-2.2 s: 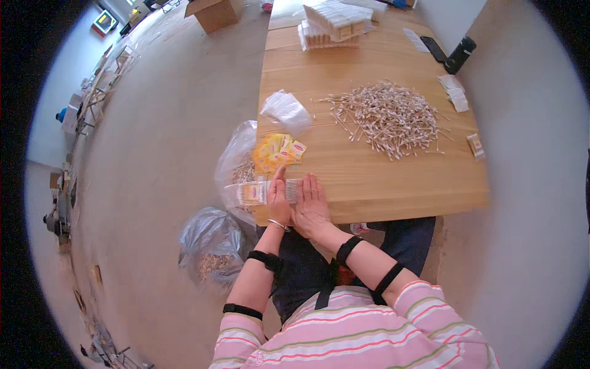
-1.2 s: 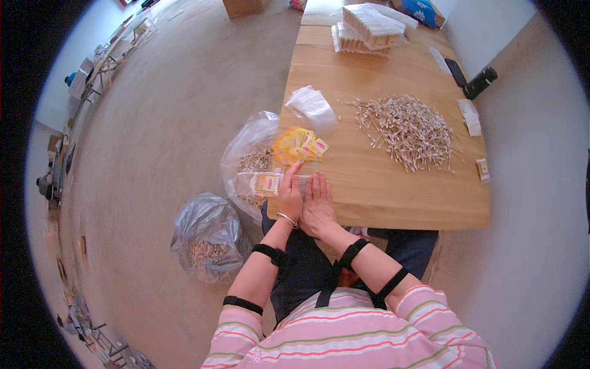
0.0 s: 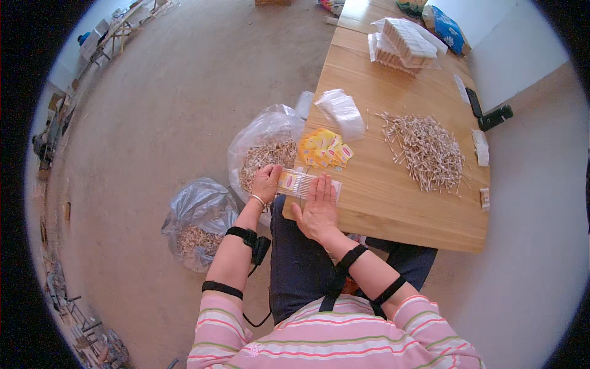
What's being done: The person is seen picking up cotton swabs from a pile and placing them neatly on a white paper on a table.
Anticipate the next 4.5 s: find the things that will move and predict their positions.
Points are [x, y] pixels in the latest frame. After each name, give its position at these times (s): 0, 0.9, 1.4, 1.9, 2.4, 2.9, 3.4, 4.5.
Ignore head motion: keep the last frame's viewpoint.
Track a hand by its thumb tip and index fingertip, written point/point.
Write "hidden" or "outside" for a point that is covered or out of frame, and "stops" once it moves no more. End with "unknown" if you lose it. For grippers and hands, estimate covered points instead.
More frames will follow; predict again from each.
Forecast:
left hand: [281, 165]/[282, 173] [271, 159]/[282, 156] [276, 163]/[286, 157] [276, 170]/[269, 155] [336, 191]/[341, 177] unknown

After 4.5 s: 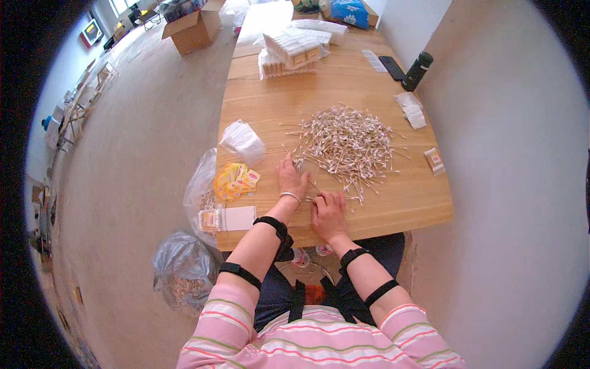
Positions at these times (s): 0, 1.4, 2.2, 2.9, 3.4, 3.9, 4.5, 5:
left hand: [305, 170]/[292, 155] [286, 211]/[289, 207] [286, 208]/[285, 196] [290, 209]/[290, 202] [290, 214]/[293, 207] [289, 214]/[279, 191] [288, 213]/[279, 192] [275, 206]/[271, 190]
right hand: [314, 206]/[316, 201] [291, 181]/[292, 179] [293, 197]/[291, 194] [311, 217]/[308, 213] [344, 202]/[351, 194] [297, 199]/[293, 198] [311, 197]/[312, 188] [286, 215]/[287, 193]

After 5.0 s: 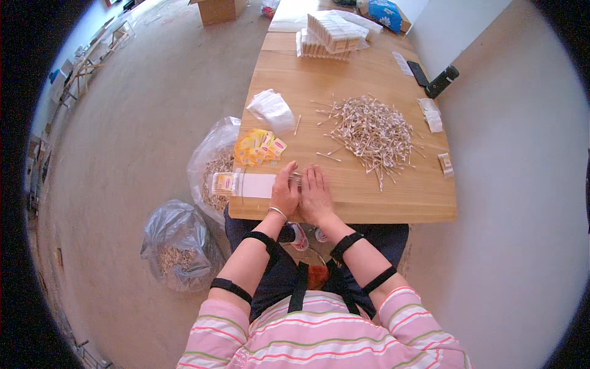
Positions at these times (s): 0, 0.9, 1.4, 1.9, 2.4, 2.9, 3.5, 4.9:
left hand: [293, 179]/[293, 163] [286, 173]/[288, 161] [285, 172]/[287, 161] [283, 172]/[285, 161] [283, 173]/[285, 162] [279, 171]/[281, 160] [282, 171]/[284, 161] [279, 166]/[282, 157]
right hand: [302, 192]/[307, 169] [295, 204]/[305, 174] [294, 198]/[307, 169] [296, 201]/[307, 171] [293, 197]/[303, 166] [301, 199]/[306, 171] [298, 196]/[306, 168] [310, 179]/[321, 157]

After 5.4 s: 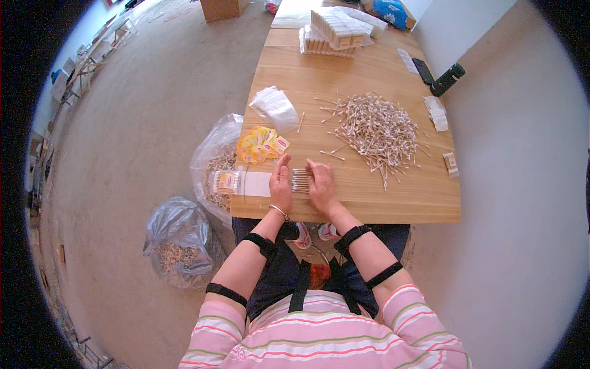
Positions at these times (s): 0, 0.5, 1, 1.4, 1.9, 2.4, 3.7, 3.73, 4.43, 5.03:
left hand: [283, 165]/[285, 155] [285, 167]/[290, 157] [277, 170]/[283, 161] [278, 169]/[283, 161] [281, 170]/[285, 161] [294, 178]/[293, 174] [288, 163]/[291, 154] stops
right hand: [312, 176]/[309, 161] [306, 181]/[312, 159] [302, 212]/[306, 182] [309, 199]/[309, 184] [311, 191]/[311, 187] [307, 188]/[308, 180] [333, 162]/[331, 158] [331, 162]/[328, 159] [311, 171]/[312, 157] [322, 170]/[325, 156]

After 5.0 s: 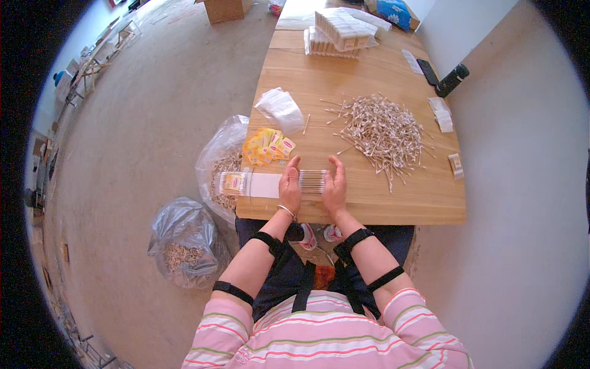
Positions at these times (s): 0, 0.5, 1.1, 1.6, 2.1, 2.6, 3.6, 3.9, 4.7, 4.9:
left hand: [292, 166]/[297, 157] [292, 166]/[297, 157] [310, 209]/[309, 189] [313, 209]/[308, 186] [315, 207]/[307, 182] [316, 203]/[307, 180] [315, 196]/[305, 175] [309, 190]/[303, 172] [309, 194]/[304, 174] [302, 186]/[299, 172]
right hand: [328, 172]/[331, 157] [306, 199]/[321, 172] [311, 200]/[321, 170] [310, 200]/[320, 170] [310, 200]/[320, 170] [311, 199]/[321, 170] [310, 198]/[320, 169] [307, 197]/[321, 170] [306, 203]/[322, 172] [303, 204]/[319, 173]

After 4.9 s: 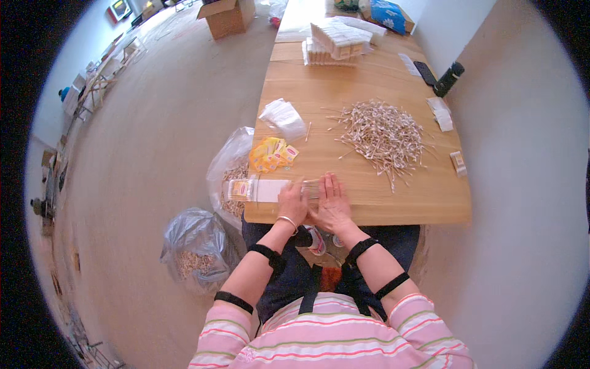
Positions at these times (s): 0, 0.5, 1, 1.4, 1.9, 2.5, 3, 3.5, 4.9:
row of cotton swabs: [314, 189] [313, 189] [310, 190] [304, 191] [283, 191] [277, 192] [276, 192] [268, 191] hidden
left hand: [307, 191]/[304, 177] [304, 182]/[303, 181] [300, 181]/[299, 178] [291, 183]/[291, 173] [266, 179]/[271, 170] [262, 180]/[268, 172] [260, 179]/[268, 171] [233, 183]/[226, 172] [232, 177]/[242, 173]
right hand: [309, 208]/[323, 177] [305, 209]/[320, 177] [303, 209]/[322, 177] [298, 207]/[316, 179] [279, 203]/[292, 179] [273, 209]/[286, 181] [270, 208]/[284, 182] [261, 208]/[277, 179] [248, 186]/[257, 167]

